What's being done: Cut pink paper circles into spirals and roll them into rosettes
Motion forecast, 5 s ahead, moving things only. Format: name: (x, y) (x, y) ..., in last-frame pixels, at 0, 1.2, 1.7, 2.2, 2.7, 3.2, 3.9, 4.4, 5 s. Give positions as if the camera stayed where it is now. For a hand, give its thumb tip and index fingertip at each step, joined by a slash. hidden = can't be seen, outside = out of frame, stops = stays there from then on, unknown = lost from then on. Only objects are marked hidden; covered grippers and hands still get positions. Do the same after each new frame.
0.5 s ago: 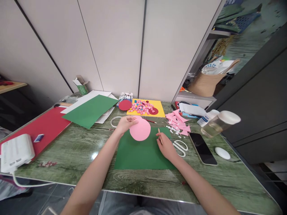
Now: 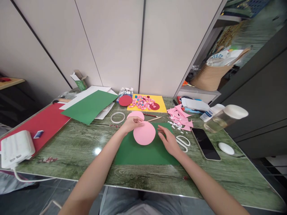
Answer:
pink paper circle: (144, 133) (145, 116) (141, 115) (144, 118) (145, 120) stops
white-handled scissors: (180, 142) (177, 139) (172, 135) (164, 135) stops
left hand: (145, 125)/(144, 123) (146, 120)/(142, 114) (144, 119)/(137, 113) (146, 123)/(142, 119) stops
right hand: (160, 134)/(157, 127) (182, 146)/(184, 143) (171, 138)/(172, 137) (162, 138)/(161, 144) (160, 139)/(161, 146) (160, 139)/(161, 146) (160, 138)/(160, 145) (161, 138)/(161, 146) (159, 139)/(162, 147)

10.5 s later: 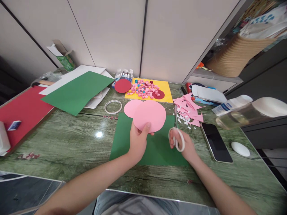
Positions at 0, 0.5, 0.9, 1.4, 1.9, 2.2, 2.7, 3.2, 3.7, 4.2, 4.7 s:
pink paper circle: (150, 116) (149, 116) (147, 114) (143, 111) (149, 116) (151, 118) (151, 118) (151, 117) (150, 117) (152, 120) (151, 119)
white-handled scissors: (176, 130) (186, 122) (180, 123) (167, 141) (168, 140) (170, 139) stops
left hand: (150, 123)/(144, 114) (150, 122)/(144, 115) (149, 121)/(143, 114) (145, 118)/(139, 111) (150, 123)/(145, 117) (153, 126)/(147, 118) (153, 126)/(147, 119) (151, 125)/(146, 117) (149, 124)/(145, 117) stops
right hand: (173, 129)/(171, 139) (189, 117)/(183, 121) (187, 121)/(172, 129) (168, 147)/(161, 151) (169, 144)/(162, 148) (170, 143)/(163, 147) (170, 144)/(165, 149) (169, 143)/(165, 149) (166, 142)/(165, 149) (169, 143)/(165, 148) (169, 142)/(166, 148)

